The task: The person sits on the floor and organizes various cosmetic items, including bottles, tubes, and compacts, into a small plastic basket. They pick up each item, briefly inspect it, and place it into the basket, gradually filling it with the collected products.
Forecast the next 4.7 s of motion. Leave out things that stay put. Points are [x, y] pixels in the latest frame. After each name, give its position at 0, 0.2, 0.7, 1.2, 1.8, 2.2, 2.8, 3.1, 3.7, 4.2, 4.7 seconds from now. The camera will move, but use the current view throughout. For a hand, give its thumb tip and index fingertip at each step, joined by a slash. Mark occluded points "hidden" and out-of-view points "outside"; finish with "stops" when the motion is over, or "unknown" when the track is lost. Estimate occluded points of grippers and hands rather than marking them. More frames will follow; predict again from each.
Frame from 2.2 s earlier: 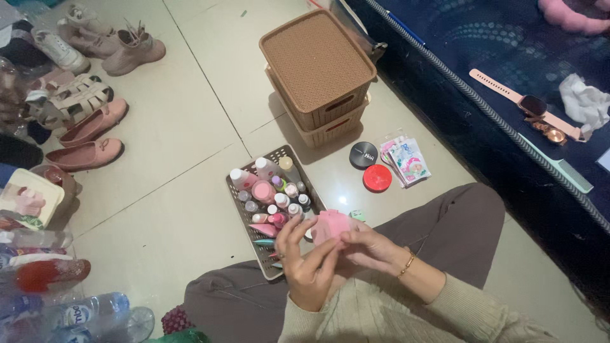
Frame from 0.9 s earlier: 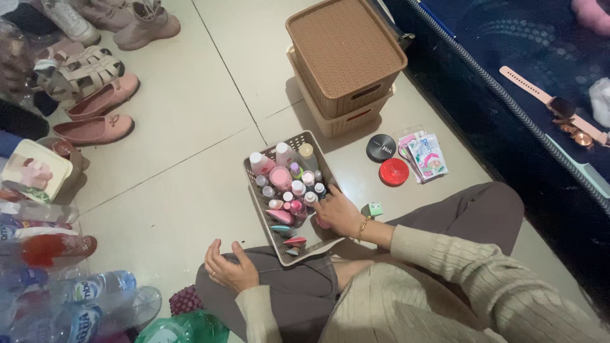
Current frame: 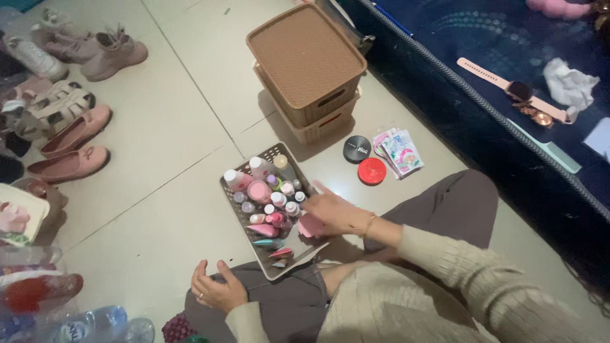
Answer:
round red compact: [372, 171] [372, 171] [373, 167] [381, 155] [347, 186] [325, 210] [302, 224] [302, 221] [305, 227] [308, 225] [311, 221]
right hand: [318, 231]/[306, 209] [346, 175]/[357, 156] [365, 182]/[382, 154] [396, 179]/[388, 131] [355, 180]/[330, 175] [327, 211]/[324, 192] [308, 247]/[292, 209] [307, 238]/[294, 205] [313, 248]/[305, 209] [318, 247]/[307, 209] [340, 202]/[332, 181]

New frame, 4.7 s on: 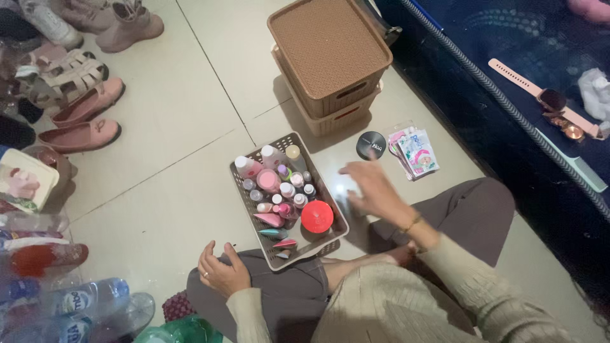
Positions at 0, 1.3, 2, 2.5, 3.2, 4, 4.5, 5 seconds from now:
round black compact: [371, 145] [371, 145] [371, 145] [368, 141] [368, 165] [331, 207] [313, 215] [314, 216]
left hand: [228, 245]/[213, 244] [229, 246]/[216, 244] [228, 244]/[217, 241] [228, 243]/[220, 241] [231, 244]/[226, 243] [232, 242]/[229, 243] [233, 242]/[230, 242] [289, 228]/[277, 219]
right hand: [348, 196]/[341, 175] [300, 230]/[294, 222] [297, 234]/[293, 226] [368, 147]/[376, 129] [367, 160]/[369, 148] [354, 231]/[316, 192] [322, 236]/[312, 194] [327, 235]/[313, 195]

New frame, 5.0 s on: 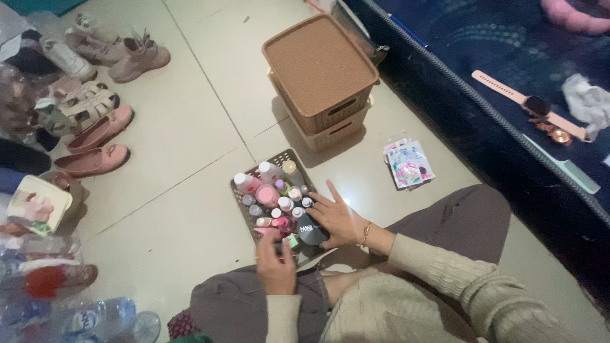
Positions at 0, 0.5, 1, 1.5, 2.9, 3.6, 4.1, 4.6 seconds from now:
colorful spouted sachets: [409, 165] [409, 165] [411, 158] [401, 165] [279, 253] [240, 259] [244, 261] [262, 259]
flat pale purple packet: hidden hidden hidden [416, 149] [401, 156] [414, 163] [309, 246] [309, 256]
left hand: [286, 241]/[275, 233] [315, 240]/[305, 231] [312, 248]/[300, 231] [300, 237]/[290, 226] [261, 259]/[245, 246] [229, 273]/[211, 265] [239, 273]/[222, 264] [260, 266]/[249, 254]
right hand: [325, 248]/[310, 208] [364, 195]/[375, 166] [403, 170]/[430, 149] [408, 172]/[408, 164] [392, 174]/[405, 149] [424, 158]/[403, 146] [335, 240]/[328, 227] [340, 248]/[327, 238]

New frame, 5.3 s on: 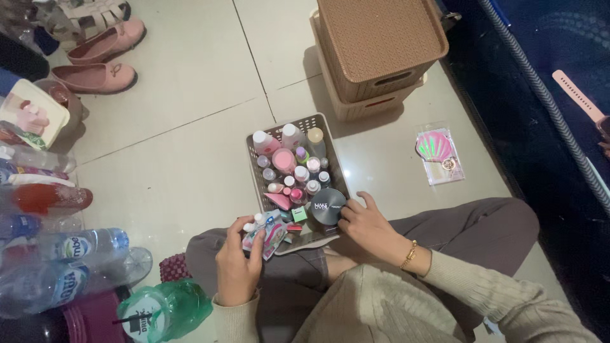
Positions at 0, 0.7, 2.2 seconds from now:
colorful spouted sachets: [266, 234] [306, 245] [312, 106]
left hand: [261, 232]/[247, 217] [299, 243]/[291, 213] [305, 100]/[308, 87]
right hand: [351, 229]/[347, 226] [320, 248]/[310, 208] [403, 231]/[400, 209]

